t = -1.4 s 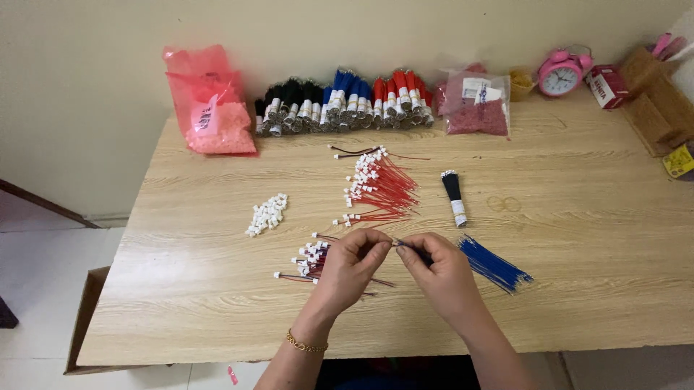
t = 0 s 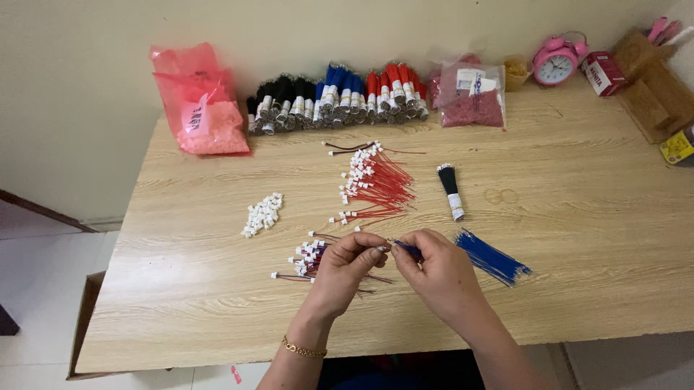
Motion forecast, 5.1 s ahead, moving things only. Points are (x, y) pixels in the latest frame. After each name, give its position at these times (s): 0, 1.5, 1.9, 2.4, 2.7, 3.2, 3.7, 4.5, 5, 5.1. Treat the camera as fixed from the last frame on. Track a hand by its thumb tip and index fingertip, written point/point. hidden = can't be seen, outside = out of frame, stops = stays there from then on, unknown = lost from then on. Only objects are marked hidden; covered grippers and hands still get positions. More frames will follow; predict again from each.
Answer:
small bunch of blue wires: (410, 250) (409, 232) (398, 240) (413, 250) (405, 252) (400, 254) (399, 244) (397, 230) (392, 234) (391, 237)
left hand: (380, 250)/(384, 247) (357, 227)/(355, 224) (386, 242)/(387, 236) (379, 241)/(385, 247) (370, 237)/(381, 244) (371, 239)/(382, 244) (343, 240)/(351, 246) (357, 213)/(357, 213) (374, 230)/(377, 223) (379, 236)/(381, 231)
right hand: (395, 249)/(398, 248) (410, 235)/(407, 237) (402, 242)/(399, 243) (400, 247)/(399, 243) (392, 252)/(392, 248) (387, 252)/(391, 253) (372, 251)/(369, 255) (400, 237)/(397, 230) (393, 237)/(390, 234) (392, 240)/(389, 238)

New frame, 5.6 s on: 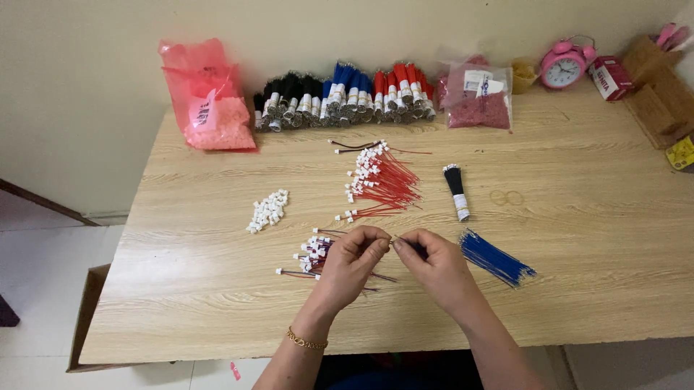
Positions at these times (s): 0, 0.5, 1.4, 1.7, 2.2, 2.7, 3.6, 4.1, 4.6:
small bunch of blue wires: (415, 248) (413, 252) (410, 254) (402, 253) (404, 240) (406, 229) (406, 245) (412, 240) (418, 247)
left hand: (385, 240)/(389, 238) (374, 238)/(383, 242) (381, 240)/(387, 242) (383, 242)/(387, 242) (332, 236)/(330, 237) (354, 217)/(351, 212) (398, 243)/(398, 238) (386, 240)/(390, 240) (387, 248)/(389, 236)
right hand: (398, 247)/(396, 246) (398, 250)/(399, 251) (395, 253)/(399, 255) (391, 252)/(395, 254) (414, 224)/(403, 230) (406, 232)/(403, 230) (404, 246)/(402, 245) (399, 249)/(400, 248) (404, 248)/(406, 242)

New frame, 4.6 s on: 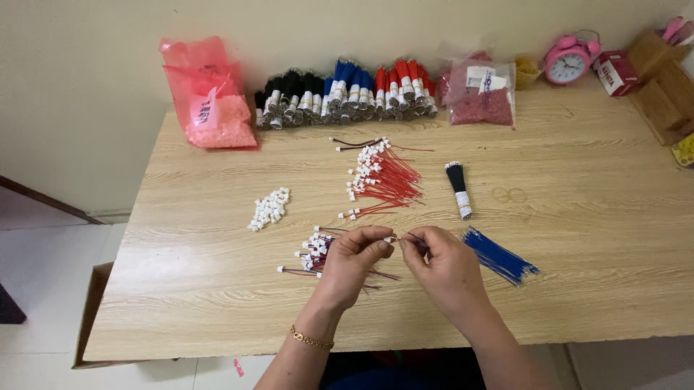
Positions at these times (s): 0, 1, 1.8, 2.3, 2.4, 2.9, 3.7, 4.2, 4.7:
small bunch of blue wires: (419, 245) (419, 249) (417, 250) (415, 246) (414, 246) (402, 250) (406, 229) (400, 230) (415, 250)
red wire with white connector: hidden hidden hidden hidden hidden (348, 213) (335, 211) (327, 210) (390, 243)
left hand: (387, 245)/(389, 234) (385, 246)/(386, 236) (387, 246)/(388, 235) (386, 248)/(386, 237) (387, 247)/(387, 236) (382, 251)/(383, 240) (344, 213)/(342, 212) (331, 214)/(331, 206) (387, 249)/(388, 236)
right hand: (404, 246)/(406, 240) (405, 248)/(407, 250) (402, 248)/(405, 249) (397, 248)/(402, 250) (396, 247)/(402, 250) (388, 250)/(390, 251) (404, 230)/(403, 226) (397, 234)/(396, 229) (399, 246)/(399, 244)

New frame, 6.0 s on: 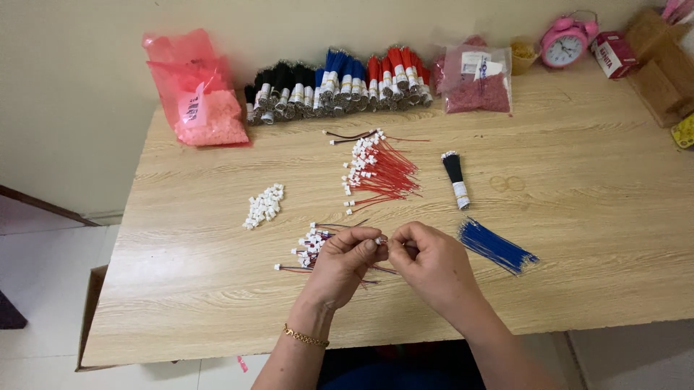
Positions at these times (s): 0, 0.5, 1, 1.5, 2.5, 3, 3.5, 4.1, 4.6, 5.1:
bunch of blue wires: hidden hidden hidden hidden (516, 194) (420, 230) (417, 217) (400, 217) (410, 226) (408, 231)
red wire with white connector: hidden hidden hidden hidden (362, 204) (362, 204) (364, 202) (376, 220) (383, 226) (380, 230)
left hand: (374, 244)/(378, 233) (379, 245)/(383, 234) (363, 239)/(366, 232) (348, 236)/(341, 222) (397, 241)/(395, 219) (398, 208)/(402, 190) (347, 213)/(343, 211) (370, 221)/(373, 212) (377, 227)/(382, 226) (374, 230)/(375, 214)
right hand: (392, 245)/(395, 250) (392, 244)/(397, 246) (382, 240)/(381, 240) (479, 247)/(493, 226) (524, 203)/(516, 200) (420, 236)/(416, 234) (405, 220)/(412, 236) (389, 221)/(393, 234) (391, 230)/(392, 233) (393, 231)/(392, 229)

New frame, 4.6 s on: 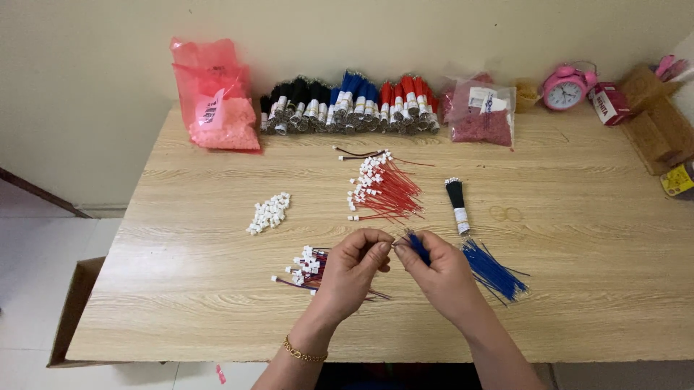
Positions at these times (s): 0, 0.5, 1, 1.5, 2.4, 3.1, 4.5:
bunch of blue wires: (418, 247) (416, 251) (413, 250) (406, 251) (433, 224) (421, 235) (418, 250)
red wire with white connector: hidden hidden hidden hidden hidden (364, 210) (395, 249)
left hand: (386, 245)/(390, 244) (382, 248)/(384, 232) (380, 250)/(381, 233) (380, 251)/(384, 245) (339, 240)/(336, 231) (362, 212)/(364, 204) (391, 246)/(394, 250)
right hand: (399, 250)/(399, 252) (402, 250)/(401, 249) (400, 256)/(405, 254) (397, 255)/(401, 257) (430, 227)/(424, 232) (410, 238)/(408, 241) (403, 251)/(406, 249)

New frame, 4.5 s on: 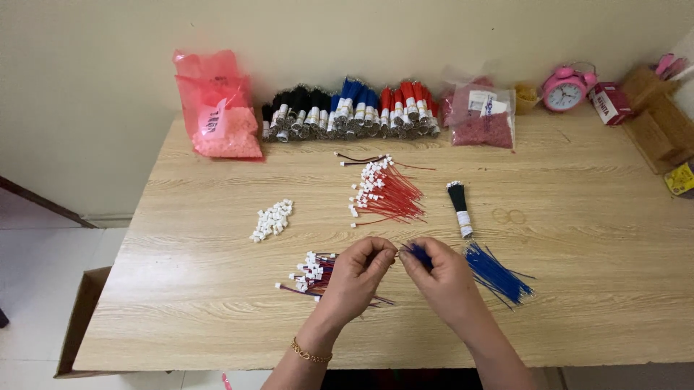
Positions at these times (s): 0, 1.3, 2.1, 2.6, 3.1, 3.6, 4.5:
bunch of blue wires: (419, 255) (405, 261) (392, 265) (424, 229) (413, 242) (409, 246) (417, 257)
red wire with white connector: (396, 253) (386, 258) (376, 263) hidden hidden hidden hidden
red wire with white connector: (367, 223) (367, 223) (367, 223) (367, 223) (362, 220) (393, 246) (394, 257)
left hand: (391, 251)/(395, 255) (383, 262)/(384, 248) (372, 267)/(374, 264) (344, 239)/(337, 233) (350, 225)/(352, 221) (391, 253)/(391, 244) (383, 249)/(392, 247)
right hand: (404, 256)/(406, 254) (397, 263)/(404, 268) (382, 267)/(391, 271) (423, 232)/(420, 236) (406, 246)/(405, 245) (401, 249)/(399, 249) (402, 260)/(402, 255)

